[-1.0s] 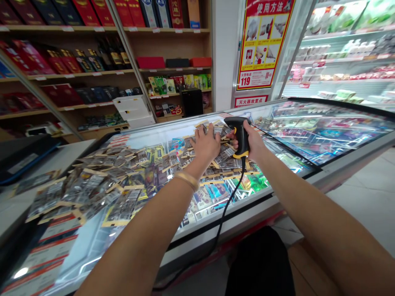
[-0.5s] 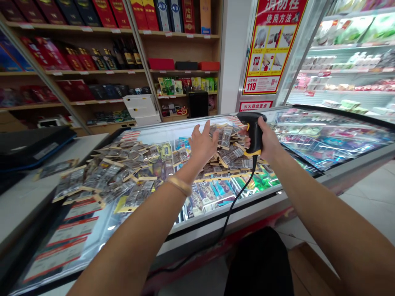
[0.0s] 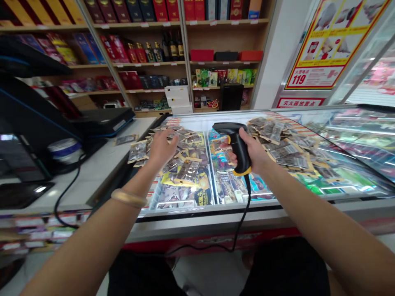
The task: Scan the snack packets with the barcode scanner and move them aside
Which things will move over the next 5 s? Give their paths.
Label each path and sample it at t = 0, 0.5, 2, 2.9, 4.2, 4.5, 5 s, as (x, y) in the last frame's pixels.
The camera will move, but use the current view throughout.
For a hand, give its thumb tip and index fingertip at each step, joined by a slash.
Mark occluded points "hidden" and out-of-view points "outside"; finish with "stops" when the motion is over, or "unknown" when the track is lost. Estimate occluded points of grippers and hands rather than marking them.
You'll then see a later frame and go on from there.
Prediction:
black and yellow barcode scanner: (237, 145) (220, 166) (230, 161) (320, 142) (212, 164) stops
dark snack packet with tan edges: (189, 170) (190, 165) (183, 144) (288, 131) hidden hidden hidden
dark snack packet with tan edges: hidden hidden hidden hidden (174, 157) (177, 165) (168, 153)
left hand: (178, 136)/(177, 134) (196, 175)/(189, 157) (184, 138)/(176, 130) (291, 138)/(286, 132) (174, 167)/(166, 164) (176, 174)/(165, 169) (171, 151)/(170, 149)
right hand: (239, 127)/(228, 141) (216, 151)/(211, 164) (231, 144)/(222, 162) (331, 126)/(312, 135) (208, 149)/(204, 165) stops

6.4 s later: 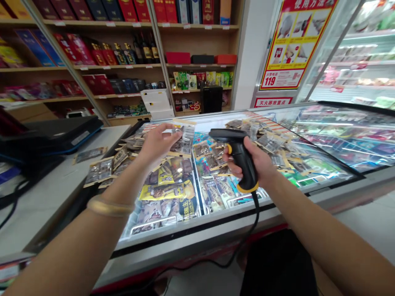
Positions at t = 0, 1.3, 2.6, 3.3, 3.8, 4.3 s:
black and yellow barcode scanner: (239, 155) (230, 142) (194, 166) (194, 171) (240, 144) (299, 127)
dark snack packet with tan edges: hidden hidden (153, 159) (153, 159) (182, 136) hidden
left hand: (184, 134)/(180, 131) (173, 137)/(174, 135) (154, 152)/(147, 151) (155, 151)/(147, 151) (187, 128)/(181, 127) unknown
right hand: (242, 134)/(228, 152) (234, 121)/(220, 137) (188, 149)/(186, 167) (184, 154)/(184, 171) (241, 122)/(228, 141) (309, 109)/(290, 122)

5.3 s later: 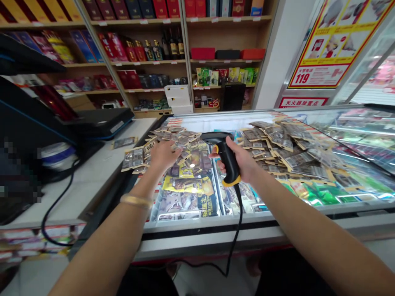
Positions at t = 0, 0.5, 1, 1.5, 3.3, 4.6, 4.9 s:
black and yellow barcode scanner: (226, 155) (227, 161) (227, 163) (226, 164) (293, 137) (317, 133) (229, 152)
dark snack packet with tan edges: hidden (182, 153) (184, 151) (189, 152) (230, 128) hidden hidden
left hand: (180, 149)/(174, 145) (186, 160)/(175, 145) (186, 159)/(178, 138) (185, 157)/(183, 148) (221, 123)/(222, 116) (218, 129)/(216, 120) (172, 157)/(166, 156)
right hand: (227, 136)/(215, 149) (224, 145)/(215, 158) (224, 146)/(215, 161) (223, 147)/(214, 161) (304, 115)/(281, 131) (333, 107)/(303, 127) (229, 132)/(219, 148)

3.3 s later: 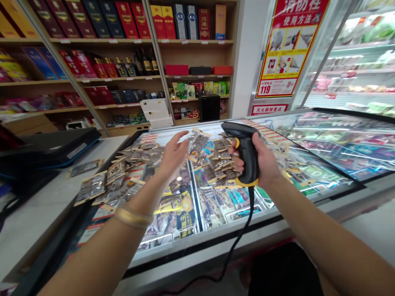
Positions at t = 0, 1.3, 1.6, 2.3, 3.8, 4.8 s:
black and yellow barcode scanner: (246, 150) (265, 144) (196, 168) (179, 192) (294, 143) (272, 149)
dark snack packet with tan edges: hidden hidden (132, 175) (143, 183) (226, 141) (226, 150)
left hand: (187, 141)/(190, 133) (187, 146)/(185, 136) (142, 179)/(136, 179) (142, 172)/(142, 172) (225, 133)/(218, 131) (222, 151)/(221, 141)
right hand: (252, 130)/(236, 145) (272, 122)/(254, 139) (195, 149)/(185, 166) (173, 174)/(170, 193) (302, 121)/(283, 136) (276, 129)/(261, 142)

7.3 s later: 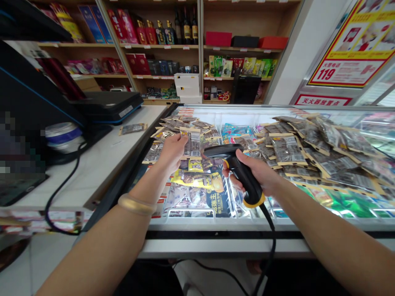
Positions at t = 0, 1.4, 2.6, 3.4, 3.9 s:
black and yellow barcode scanner: (241, 170) outside (361, 159) (355, 162) (325, 156)
dark snack packet with tan edges: (191, 143) (303, 135) hidden hidden hidden
left hand: (191, 137)/(194, 136) (280, 131)/(266, 112) (298, 177)/(284, 146) (302, 202)/(292, 157) (290, 215)/(287, 164)
right hand: (233, 149)/(228, 168) outside/(382, 143) (380, 133)/(339, 150) (370, 135)/(329, 152) (339, 129)/(303, 150)

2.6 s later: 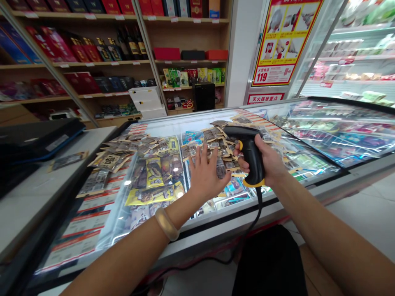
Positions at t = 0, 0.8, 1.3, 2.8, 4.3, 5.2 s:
black and yellow barcode scanner: (251, 152) (245, 156) (221, 157) (152, 191) (264, 157) (205, 161)
dark snack packet with tan edges: (94, 182) (94, 182) (94, 182) (106, 181) (217, 154) hidden
left hand: (230, 173)/(217, 149) (234, 193)/(224, 157) (226, 207)/(219, 164) (110, 168)/(103, 167) (215, 149)/(208, 134) (153, 151)/(145, 138)
right hand: (254, 132)/(240, 148) (247, 136)/(232, 151) (221, 136)/(211, 155) (143, 170)/(139, 192) (269, 135)/(251, 151) (204, 137)/(193, 157)

